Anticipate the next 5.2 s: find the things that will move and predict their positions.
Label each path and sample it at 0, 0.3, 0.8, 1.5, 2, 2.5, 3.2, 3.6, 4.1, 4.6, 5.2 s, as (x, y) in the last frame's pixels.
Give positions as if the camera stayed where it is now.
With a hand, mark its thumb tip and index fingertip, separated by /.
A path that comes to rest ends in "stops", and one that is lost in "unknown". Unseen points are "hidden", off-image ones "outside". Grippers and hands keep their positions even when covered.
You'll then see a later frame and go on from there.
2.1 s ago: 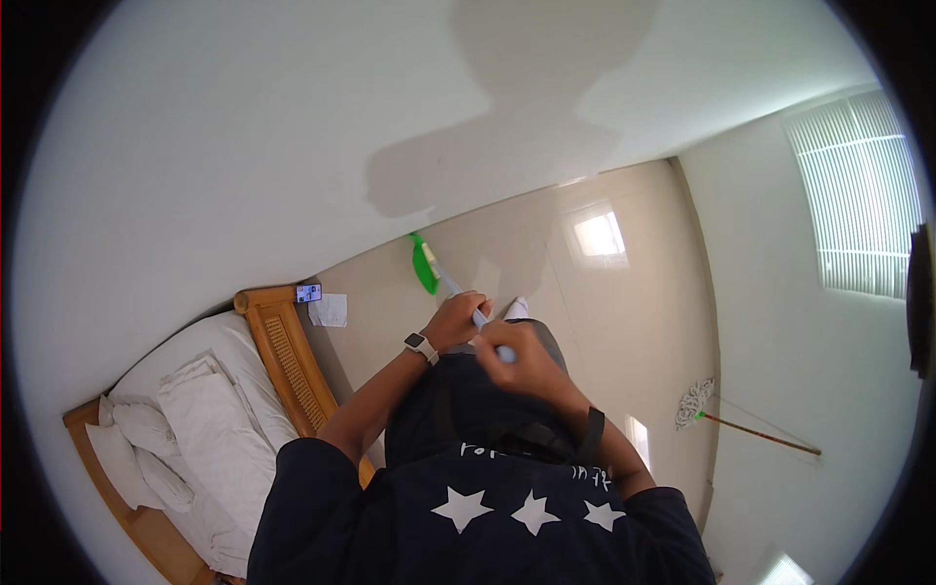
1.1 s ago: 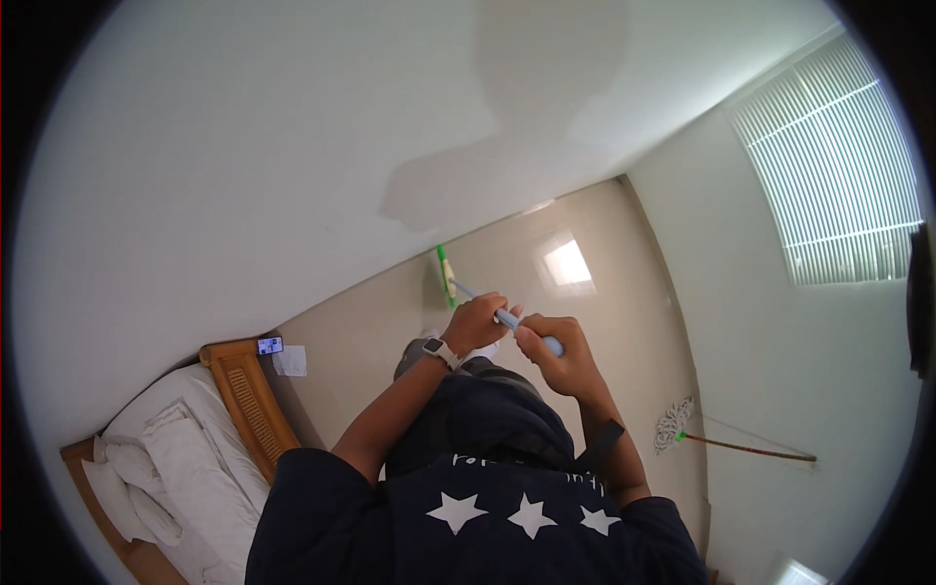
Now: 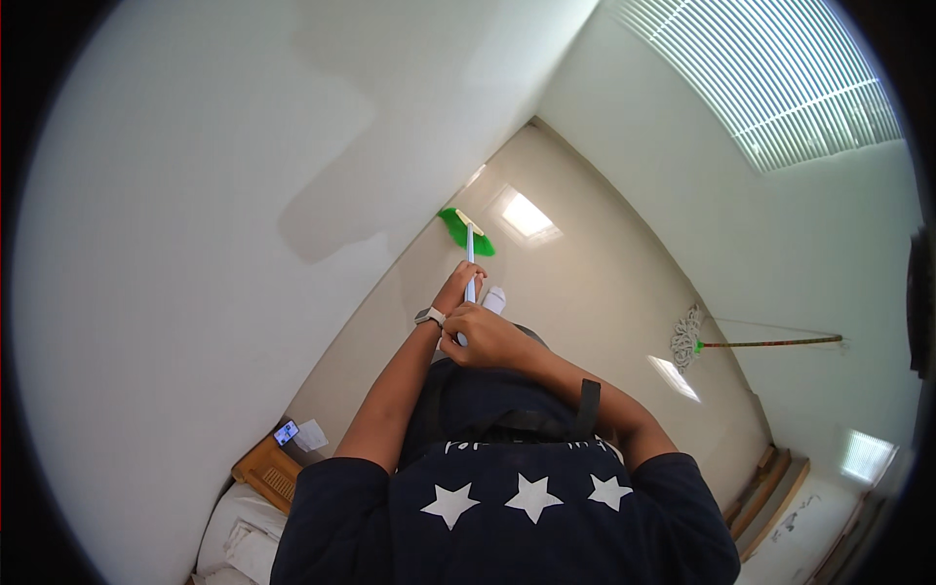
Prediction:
green broom with light blue handle: (471, 246) (503, 224) (416, 291) (563, 140) (655, 152) (637, 208) (652, 182) (709, 256) (684, 213) (669, 154) (703, 231)
left hand: (482, 279)/(485, 278) (523, 255)/(514, 256) (460, 310)/(448, 302) (556, 179)/(554, 181) (652, 214)/(646, 215) (635, 250)/(623, 253) (643, 254)/(625, 245) (698, 304)/(676, 299) (681, 267)/(671, 262) (678, 218)/(663, 215) (691, 279)/(685, 273)
right hand: (447, 342)/(455, 344) (510, 287)/(519, 293) (468, 281)/(487, 303) (533, 203)/(547, 218) (699, 163)/(706, 177) (633, 196)/(643, 212) (678, 212)/(695, 235) (724, 246)/(727, 267) (721, 240)/(721, 259) (728, 181)/(736, 202) (726, 223)/(731, 242)

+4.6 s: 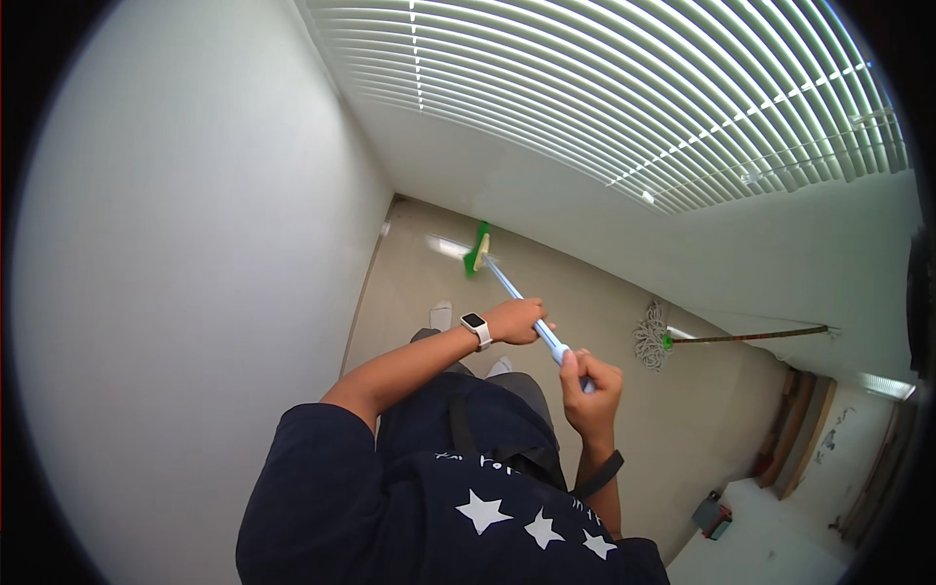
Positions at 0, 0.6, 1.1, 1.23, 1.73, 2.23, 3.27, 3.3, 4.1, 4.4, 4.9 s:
green broom with light blue handle: (503, 279) (580, 348) (498, 285) (494, 283) (570, 382) (471, 316) (402, 381) (401, 385) (391, 316) (383, 354) (366, 365)
left hand: (551, 329)/(534, 326) (589, 380)/(584, 369) (523, 316)/(521, 308) (526, 310)/(520, 305) (568, 370)/(560, 369) (503, 331)/(500, 325) (423, 360)/(413, 366) (421, 366)/(412, 371) (418, 343)/(414, 351) (433, 362)/(423, 357) (412, 340)/(408, 336)
right hand: (566, 353)/(579, 383) (584, 384)/(596, 400) (539, 347)/(551, 365) (554, 356)/(567, 371) (616, 418)/(634, 417) (527, 378)/(545, 382) (417, 400)/(441, 398) (412, 411)/(437, 406) (371, 416)/(383, 411) (378, 452)/(405, 450) (380, 354)/(402, 363)

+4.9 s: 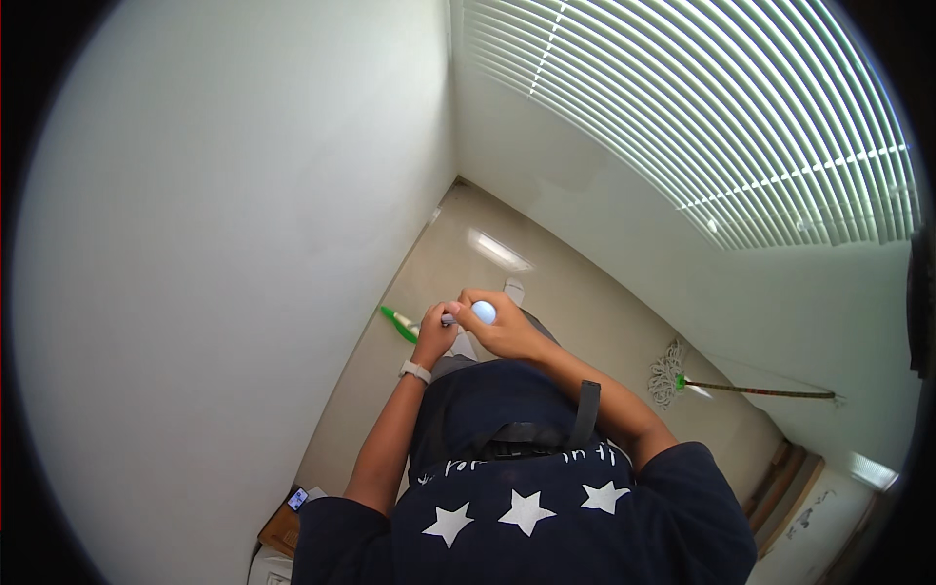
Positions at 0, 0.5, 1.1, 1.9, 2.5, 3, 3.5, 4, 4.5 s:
green broom with light blue handle: (415, 325) (477, 232) (414, 321) (433, 292) (437, 270) (448, 240) (431, 292) (402, 338) (428, 322)
left hand: (459, 315)/(456, 310) (494, 260)/(486, 261) (458, 308)/(454, 304) (477, 294)/(468, 294) (474, 267)/(472, 266) (488, 237)/(484, 233) (499, 273)/(483, 271) (453, 340)/(441, 335) (455, 347)/(454, 331)
right hand: (452, 308)/(469, 323) (443, 342)/(460, 341) (474, 293)/(470, 313) (476, 322)/(477, 340) (479, 247)/(475, 269) (503, 214)/(497, 239) (532, 252)/(527, 284) (430, 344)/(444, 362) (410, 367)/(421, 371)

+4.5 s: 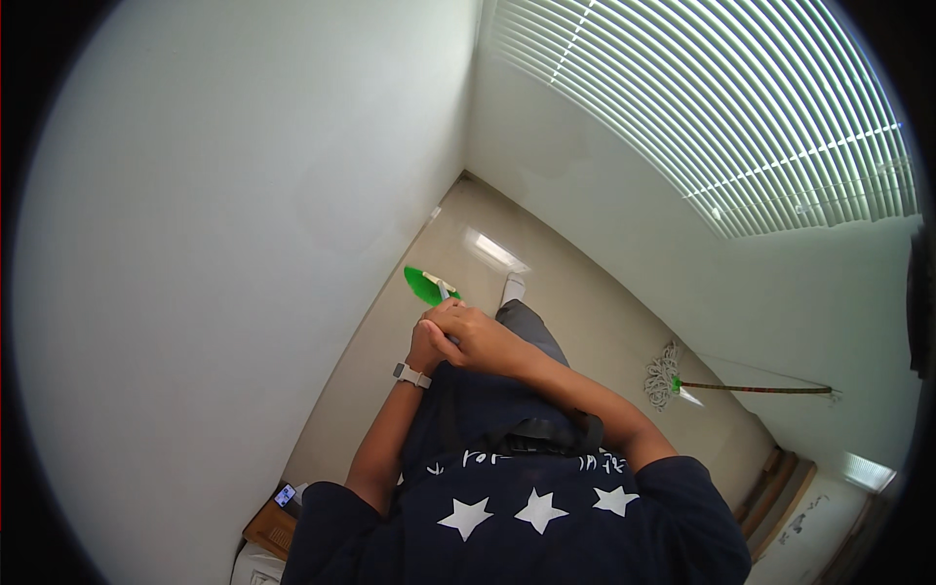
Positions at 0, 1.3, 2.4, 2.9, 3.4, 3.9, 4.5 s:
green broom with light blue handle: (443, 292) (477, 236) (575, 343) (636, 351) (579, 281) (573, 246) (574, 297)
left hand: (467, 324)/(465, 309) (491, 265)/(482, 257) (560, 382)/(555, 374) (625, 380)/(624, 373) (592, 320)/(584, 315) (585, 285)/(576, 283) (604, 317)/(592, 317)
right hand: (427, 332)/(438, 339) (429, 302)/(440, 310) (506, 452)/(522, 434) (632, 374)/(634, 387) (608, 313)/(615, 330) (600, 301)/(607, 310) (646, 332)/(638, 334)

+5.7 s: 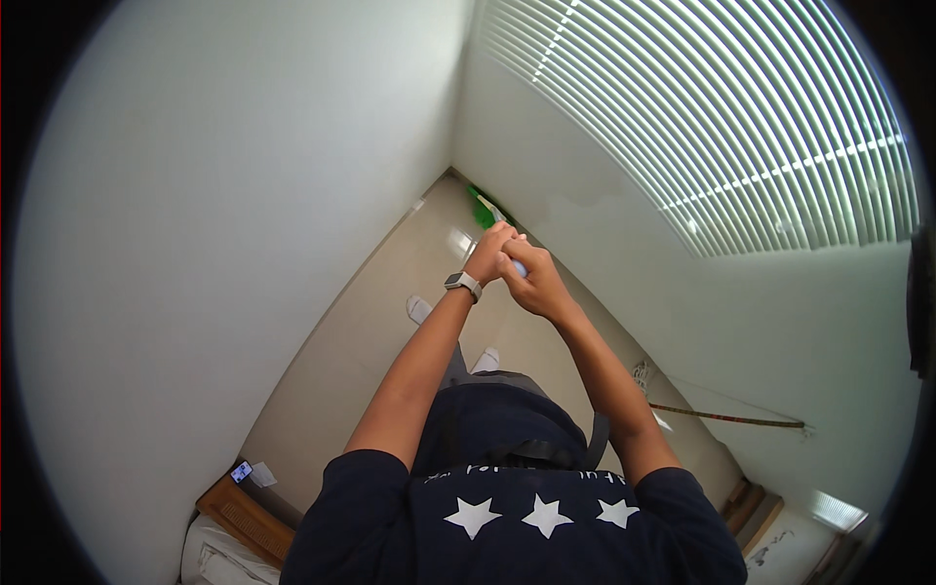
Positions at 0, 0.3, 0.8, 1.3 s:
green broom with light blue handle: (499, 218) (521, 270) (608, 426) (585, 380)
left hand: (524, 243)/(516, 247) (549, 295)/(540, 290) (593, 426)/(594, 420) (584, 402)/(577, 398)
right hand: (498, 257)/(508, 263) (542, 333)/(549, 337) (612, 442)/(614, 448) (596, 424)/(601, 435)

